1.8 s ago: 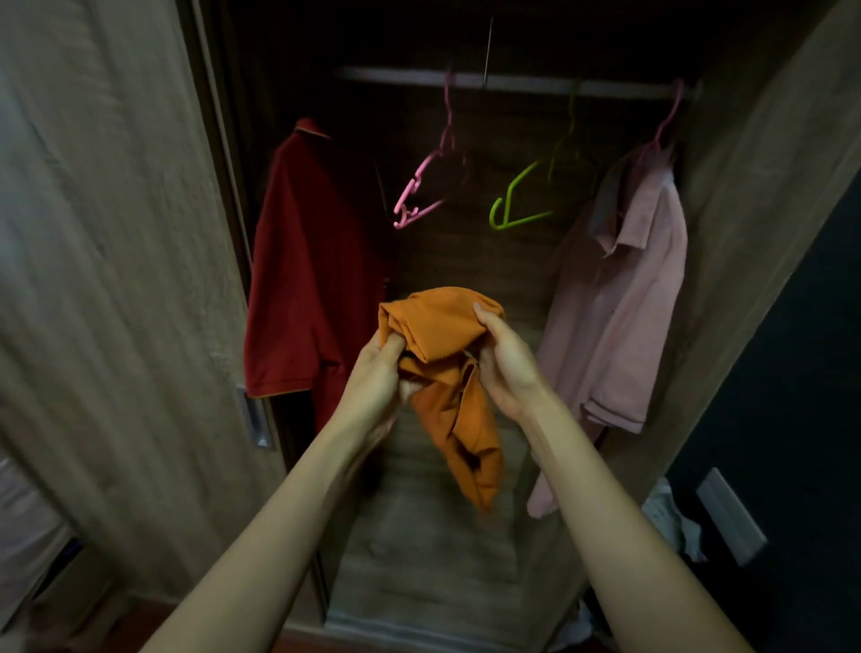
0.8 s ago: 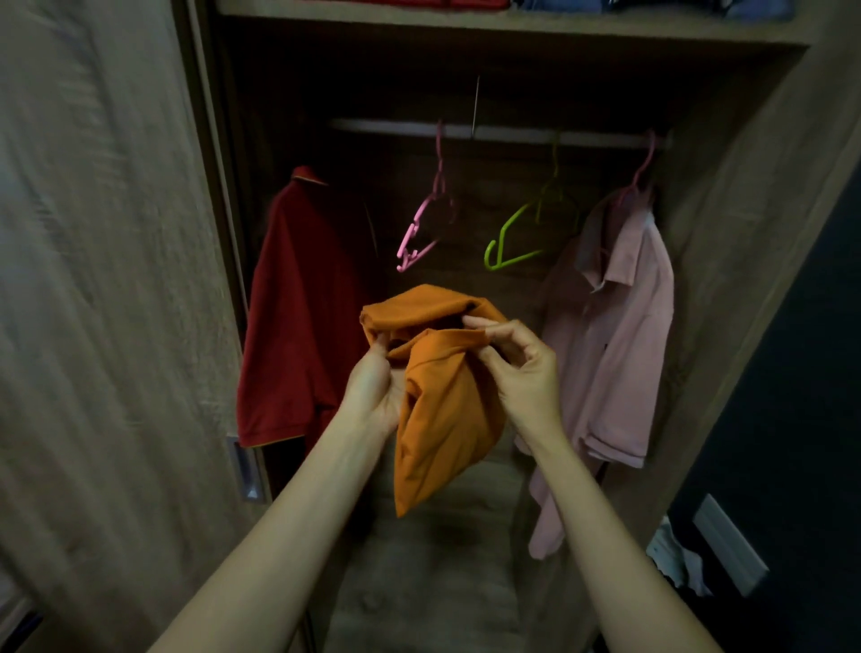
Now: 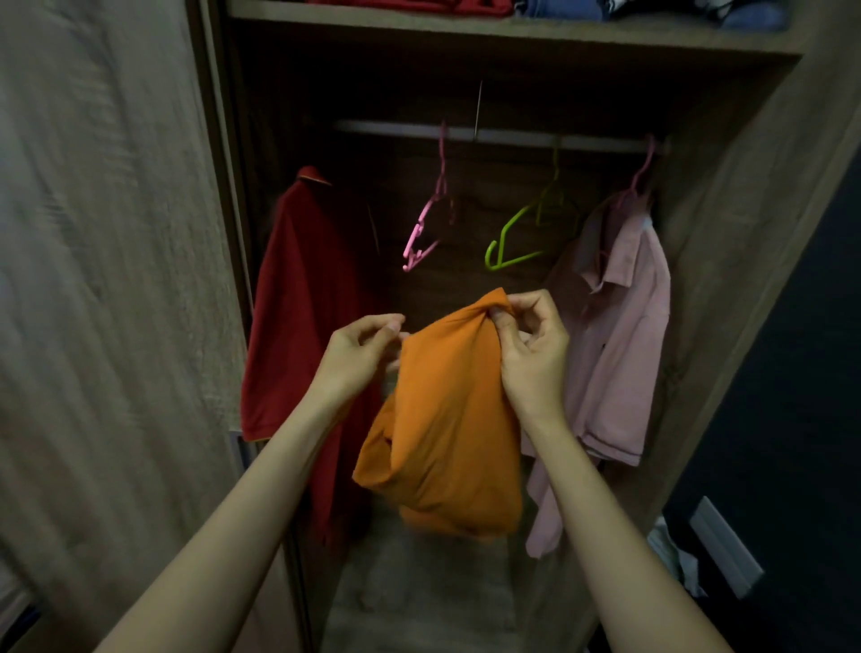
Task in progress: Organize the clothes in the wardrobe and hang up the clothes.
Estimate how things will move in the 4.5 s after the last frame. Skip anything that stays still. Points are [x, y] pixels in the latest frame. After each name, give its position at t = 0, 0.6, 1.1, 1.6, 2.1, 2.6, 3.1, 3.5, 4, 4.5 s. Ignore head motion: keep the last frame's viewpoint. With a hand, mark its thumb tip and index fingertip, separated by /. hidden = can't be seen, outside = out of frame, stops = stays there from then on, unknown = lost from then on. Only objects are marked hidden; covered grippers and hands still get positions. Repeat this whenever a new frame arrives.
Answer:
orange T-shirt: [451, 424] [500, 512] [439, 465] [425, 450] [415, 469] [429, 460] [405, 457] [420, 463] [416, 454] [405, 480]
left hand: [394, 322]/[405, 318] [477, 397]/[473, 377] [446, 361]/[459, 374] [419, 298]/[437, 294] [423, 290]/[450, 287] [460, 314]/[467, 307] [397, 280]/[404, 282] [344, 281]/[343, 290] [346, 290]/[346, 313] [359, 307]/[349, 313]
right hand: [498, 305]/[498, 305] [501, 319]/[503, 317] [495, 310]/[481, 301] [474, 318]/[457, 330] [465, 304]/[459, 302] [477, 277]/[475, 302] [467, 381]/[456, 376] [497, 316]/[474, 334] [509, 309]/[492, 339] [484, 336]/[468, 324]

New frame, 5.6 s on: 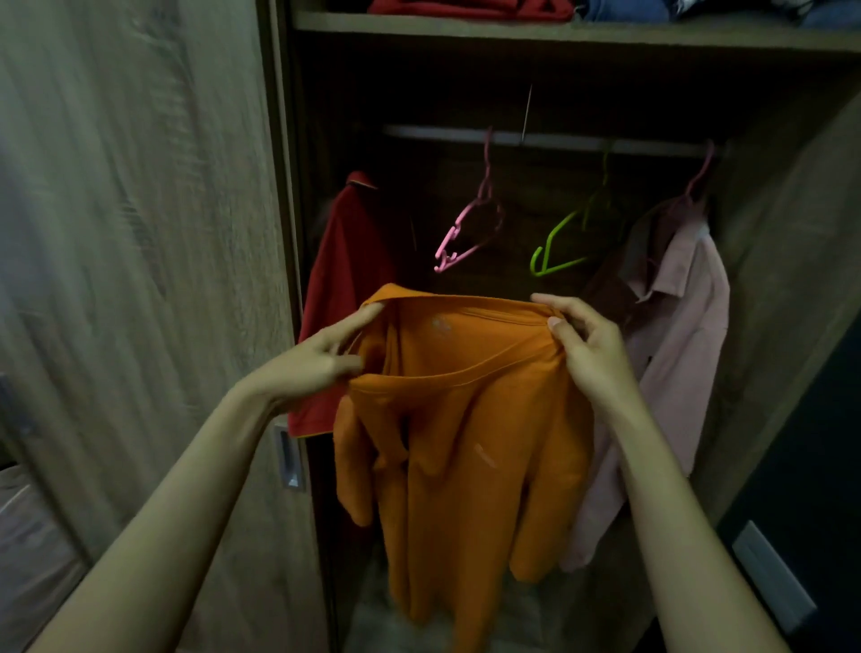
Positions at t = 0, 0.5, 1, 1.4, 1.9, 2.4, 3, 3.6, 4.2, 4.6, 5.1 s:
orange T-shirt: [464, 451] [393, 419] [332, 391] [328, 392] [352, 448] [402, 473] [510, 522] [441, 495] [452, 497] [486, 510] [511, 543]
pink plastic hanger: [471, 222] [467, 215] [464, 210] [468, 198] [480, 295] [561, 425] [590, 401] [549, 320] [448, 345] [490, 320] [508, 335]

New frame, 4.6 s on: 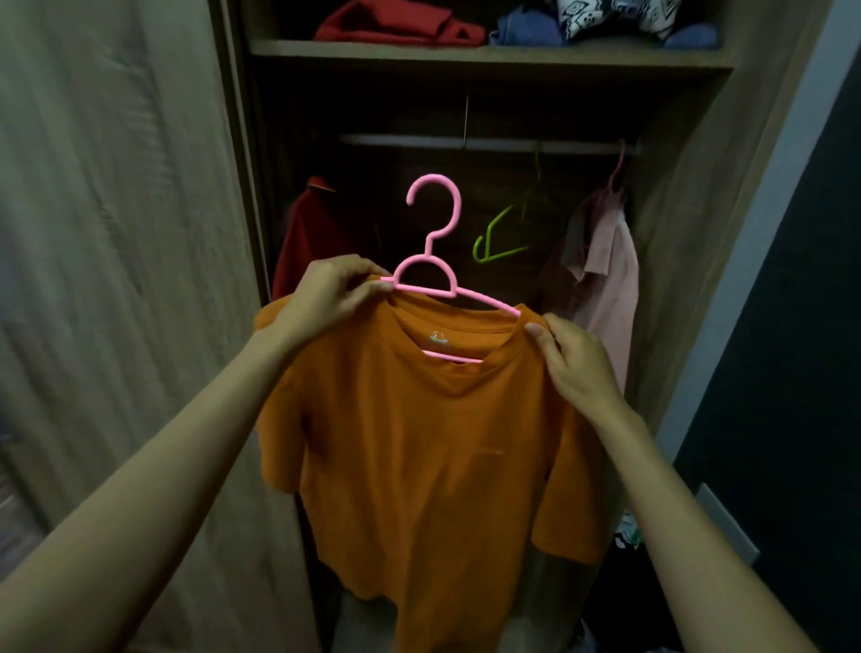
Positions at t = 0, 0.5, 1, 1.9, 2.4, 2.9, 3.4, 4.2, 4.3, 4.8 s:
orange T-shirt: [430, 451] [446, 470] [442, 472] [356, 335] [355, 323] [370, 332] [362, 332] [373, 321] stops
pink plastic hanger: [426, 294] [441, 304] [463, 310] [395, 200] [397, 198] [397, 200] [400, 201] [402, 190] stops
red polo shirt with white trim: [398, 24] [398, 24] [398, 24] [398, 24] [398, 24] [398, 24] [398, 24] [398, 24] [386, 22] outside
left hand: [387, 286]/[388, 277] [381, 280]/[397, 277] [373, 284]/[388, 281] [276, 251]/[234, 202] [273, 248]/[235, 202] [272, 246]/[234, 202] [273, 248]/[234, 202] [335, 24]/outside [345, 21]/[337, 22] outside
right hand: [531, 325]/[526, 340] [525, 328]/[515, 350] [511, 322]/[500, 340] [377, 227]/[381, 215] [376, 220]/[382, 213] [382, 218]/[389, 207] [379, 217]/[394, 211] [408, 29]/outside [404, 30]/outside outside

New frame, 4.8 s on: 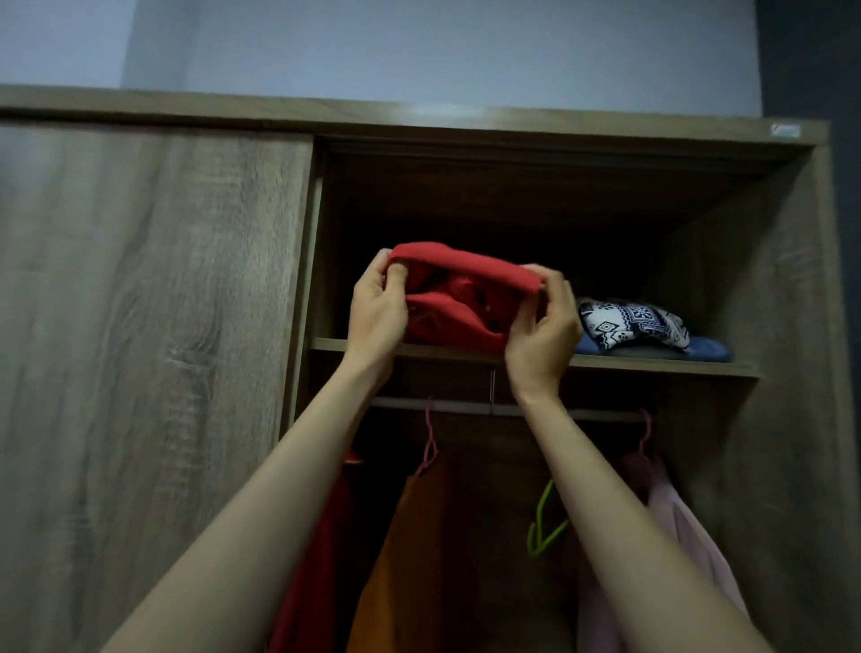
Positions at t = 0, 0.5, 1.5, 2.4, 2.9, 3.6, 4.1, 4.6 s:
red polo shirt with white trim: [460, 296] [459, 522] outside outside outside outside outside outside
left hand: [399, 261]/[425, 261] [392, 449]/[422, 428] outside outside outside outside/[492, 620] outside outside/[507, 610]
right hand: [532, 280]/[521, 270] [552, 502]/[550, 445] outside outside outside [669, 633]/outside [675, 625]/outside [623, 612]/outside

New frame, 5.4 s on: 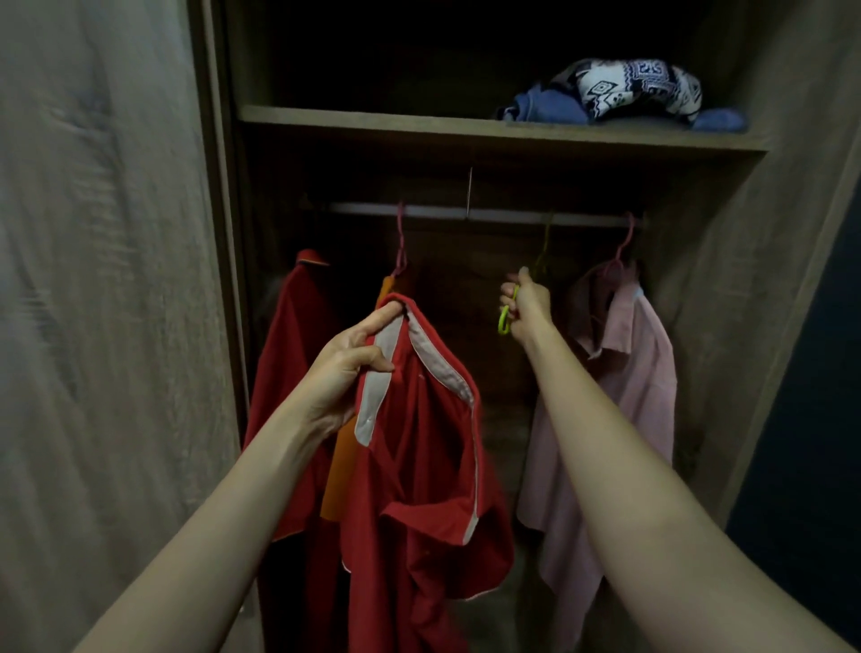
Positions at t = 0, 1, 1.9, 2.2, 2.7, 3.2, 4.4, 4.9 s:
red polo shirt with white trim: [420, 491] [420, 592] outside outside [453, 566] [413, 588] [460, 587] [513, 629]
green plastic hanger: [522, 289] [616, 520] [621, 517] [621, 468] [568, 383] [509, 373] [484, 389] [499, 403]
left hand: [380, 379]/[403, 317] [393, 428]/[413, 369] [530, 432]/[583, 392] [551, 390]/[520, 364] [509, 328]/[491, 325] [436, 320]/[437, 328] [404, 339]/[405, 330] [404, 360]/[406, 363]
right hand: [522, 272]/[504, 279] [740, 599]/outside [717, 553]/[779, 639] [731, 508]/[794, 598] [579, 518]/[584, 514] [542, 491]/[529, 456] [592, 393]/[582, 399] [612, 407]/[613, 420]

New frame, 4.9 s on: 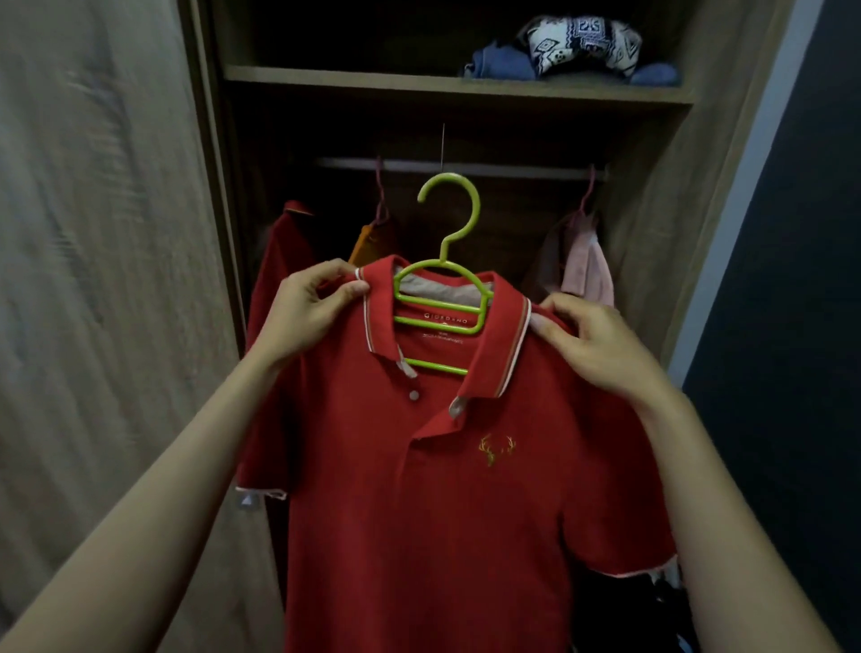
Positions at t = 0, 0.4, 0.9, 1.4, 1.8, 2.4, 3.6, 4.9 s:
red polo shirt with white trim: [444, 478] [547, 509] [513, 460] [458, 389] [452, 356] [452, 364] stops
green plastic hanger: [441, 316] [559, 348] [491, 315] [468, 236] [452, 199] [455, 201] hidden hidden
wooden sliding wardrobe door: [114, 350] [114, 350] [114, 350] [114, 350] [114, 350] [114, 350] [71, 334] [247, 336]
left hand: [366, 283]/[368, 286] [403, 310]/[410, 297] [309, 303]/[276, 253] [266, 285]/[214, 246] [255, 282]/[205, 245] [254, 282]/[205, 245] [208, 369]/[188, 327] [356, 403]/[355, 360]
right hand: [528, 318]/[532, 330] [685, 367]/[652, 374] [532, 345]/[529, 359] [478, 273]/[476, 285] [461, 230]/[462, 239] [455, 249]/[464, 248] [243, 487]/[268, 485] [387, 499]/[401, 501]

